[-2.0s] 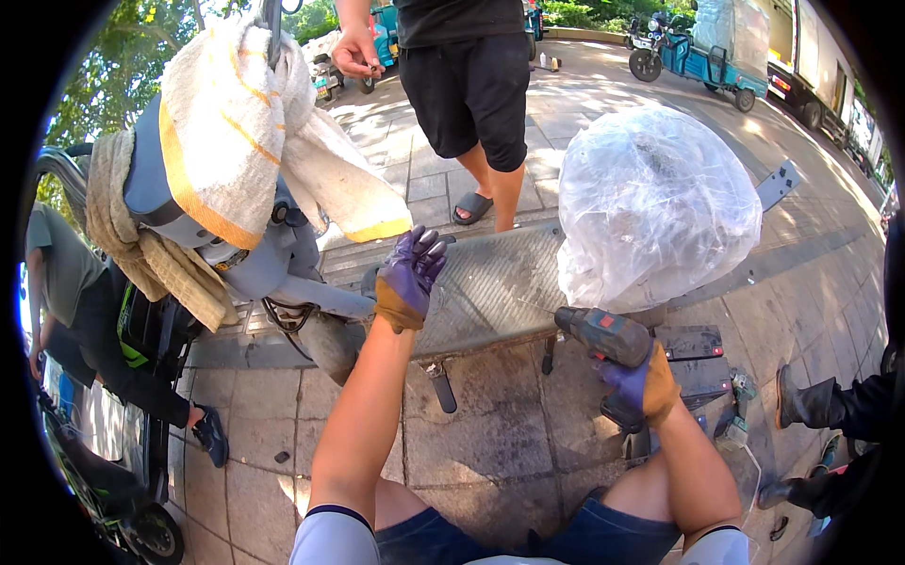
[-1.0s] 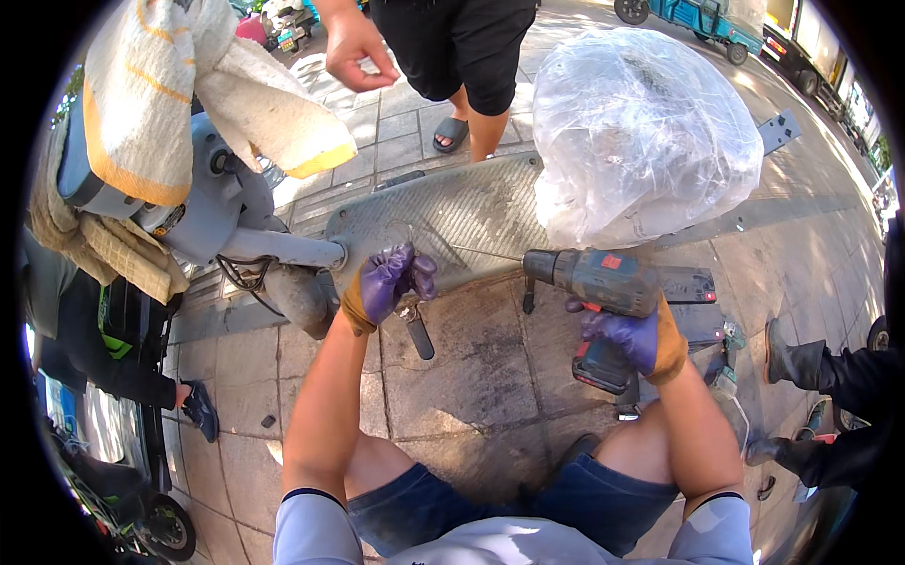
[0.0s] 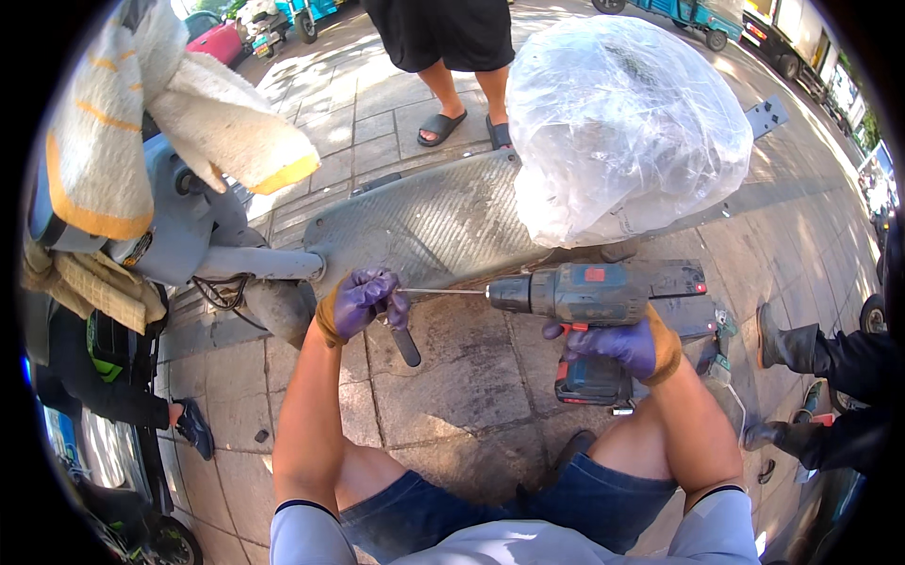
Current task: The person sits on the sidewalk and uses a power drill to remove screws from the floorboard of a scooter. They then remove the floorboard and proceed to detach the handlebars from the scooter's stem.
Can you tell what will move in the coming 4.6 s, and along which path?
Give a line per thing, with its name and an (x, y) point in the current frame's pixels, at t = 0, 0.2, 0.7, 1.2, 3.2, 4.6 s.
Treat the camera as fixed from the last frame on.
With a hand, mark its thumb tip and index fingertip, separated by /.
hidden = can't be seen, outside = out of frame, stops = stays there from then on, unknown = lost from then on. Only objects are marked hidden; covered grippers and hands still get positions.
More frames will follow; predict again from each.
cordless power drill: (583, 294) (565, 311) (475, 419) (774, 329) (546, 119) (534, 130)
left hand: (380, 279)/(390, 302) (373, 279)/(376, 301) (367, 306)/(376, 314) (439, 99)/(457, 136) (510, 204)/(519, 212) (490, 239)/(477, 259)
right hand: (574, 347)/(561, 303) (563, 357)/(548, 309) (501, 432)/(488, 394) (755, 358)/(725, 205) (565, 115)/(555, 125) (550, 125)/(548, 137)

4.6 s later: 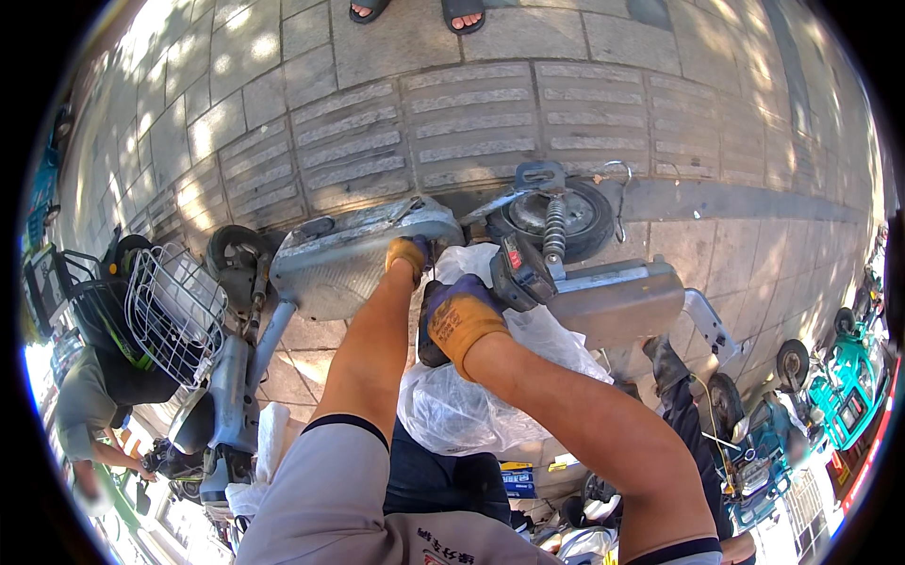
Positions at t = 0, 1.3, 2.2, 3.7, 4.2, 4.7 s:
cordless power drill: (431, 331) (517, 341) (575, 536) (461, 482) (477, 411) (477, 402)
left hand: (422, 243)/(411, 250) (399, 243)/(397, 234) (683, 436)/(692, 412) (216, 539)/(199, 529) (208, 543)/(194, 530) (221, 544)/(208, 532)
right hand: (445, 334)/(447, 322) (541, 332)/(534, 280) (552, 513)/(557, 508) (463, 474)/(471, 468) (471, 407)/(475, 401) (495, 392)/(500, 386)

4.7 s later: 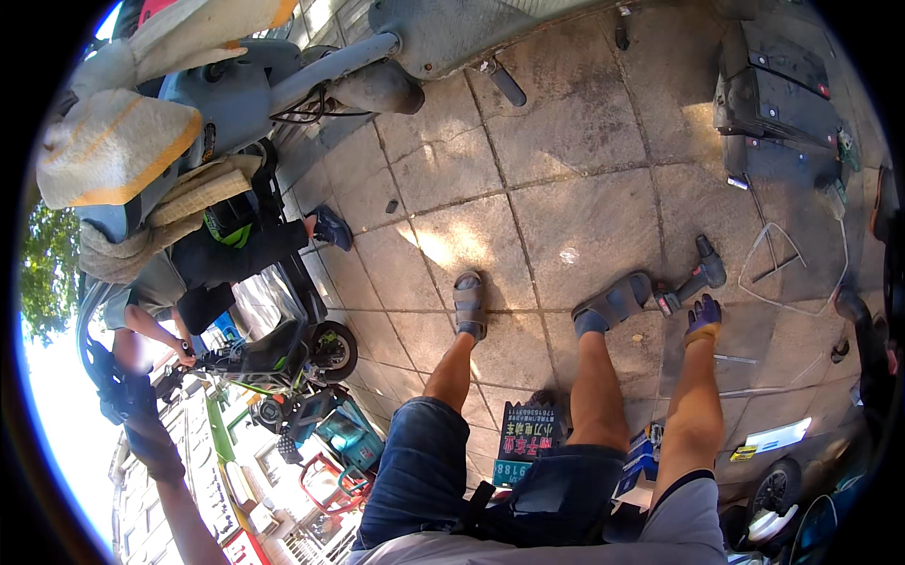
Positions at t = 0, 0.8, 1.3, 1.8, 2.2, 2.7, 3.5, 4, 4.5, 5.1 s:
left hand: (141, 395)/(137, 370) (146, 438)/(124, 393) (158, 296)/(151, 280) (240, 245)/(241, 239) (200, 129)/(204, 128) outside outside outside (388, 5)/(398, 4) (398, 9)/(414, 8)
right hand: (711, 298)/(715, 295) (627, 418)/(672, 382) (358, 387)/(388, 388) (262, 153)/(288, 158) (243, 101)/(260, 137) (239, 109)/(235, 147) (205, 130)/(216, 161) (200, 122)/(209, 157) (208, 107)/(216, 148) (209, 103)/(218, 145)

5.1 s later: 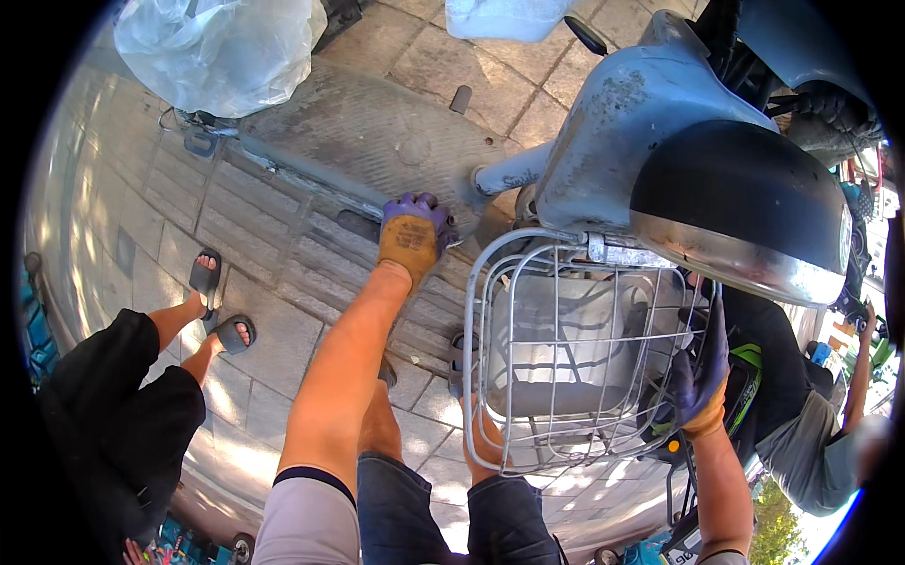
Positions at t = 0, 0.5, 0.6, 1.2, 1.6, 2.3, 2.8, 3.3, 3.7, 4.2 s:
left hand: (451, 229)/(442, 216) (463, 221)/(462, 213) (458, 218)/(461, 209) (441, 221)/(442, 208) (450, 211)/(459, 193) (447, 219)/(469, 208) (447, 222)/(475, 205) (448, 223)/(475, 205) (448, 220)/(473, 207) (434, 227)/(458, 205)

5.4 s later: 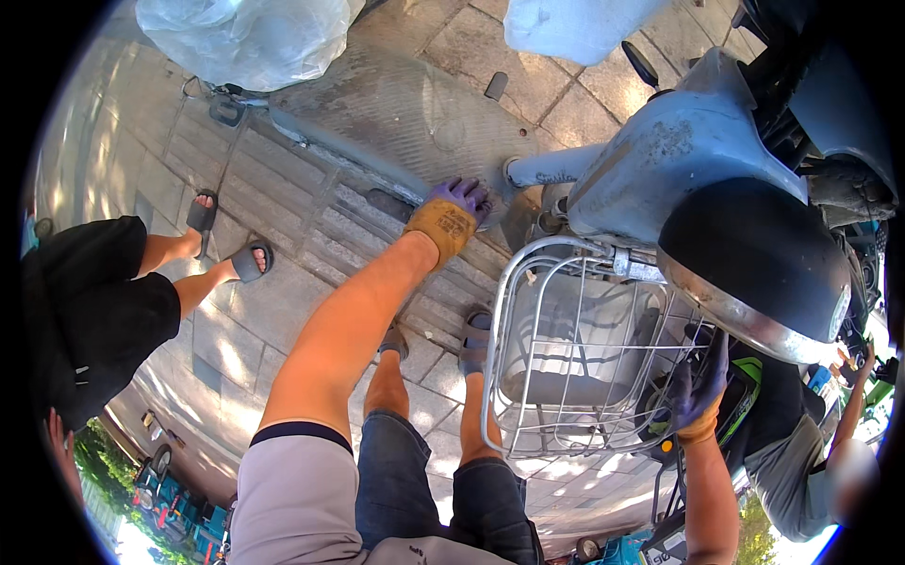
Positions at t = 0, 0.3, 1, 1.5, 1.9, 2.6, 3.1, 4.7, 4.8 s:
left hand: (468, 219)/(486, 202) (457, 226)/(476, 201) (477, 224)/(460, 208) (479, 222)/(466, 227) (468, 230)/(455, 227) (430, 305)/(420, 299) (258, 451)/(261, 448) (329, 511)/(331, 506) (332, 512)/(334, 507)
right hand: (684, 368)/(717, 325) (681, 363)/(719, 318) (679, 362)/(724, 311) (679, 366)/(691, 342) (676, 365)/(700, 325) (689, 346)/(728, 297) (667, 328)/(710, 289) (553, 529)/(560, 516) (553, 529)/(560, 517)

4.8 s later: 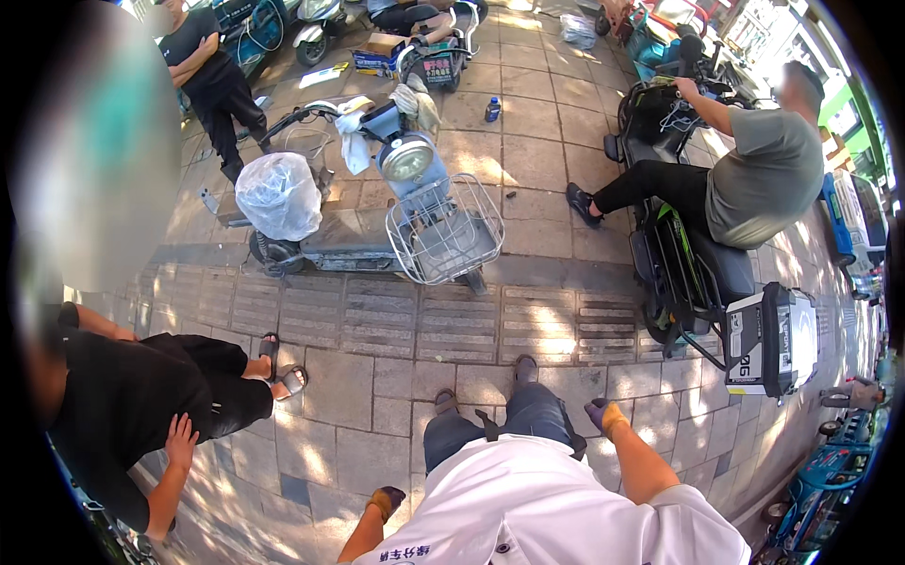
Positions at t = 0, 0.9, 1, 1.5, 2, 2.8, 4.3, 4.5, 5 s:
gray-blue electric scooter with wire basket: (361, 230) (361, 230) (361, 230) (361, 230) (361, 230) (361, 230) (369, 223) (376, 229) (374, 247)
left hand: (396, 497)/(399, 496) (496, 331)/(492, 330) (506, 292)/(501, 292) (482, 204)/(476, 208) (470, 79)/(467, 90) (452, 57)/(437, 64) (449, 55)/(458, 54) (438, 56)/(459, 56) (452, 80)/(480, 88)
right hand: (585, 407)/(593, 404) (642, 307)/(639, 313) (650, 298)/(648, 304) (641, 253)/(643, 258) (554, 70)/(554, 75) (435, 40)/(437, 42) (289, 141)/(280, 155) (284, 159)/(281, 173) (278, 227)/(282, 239)

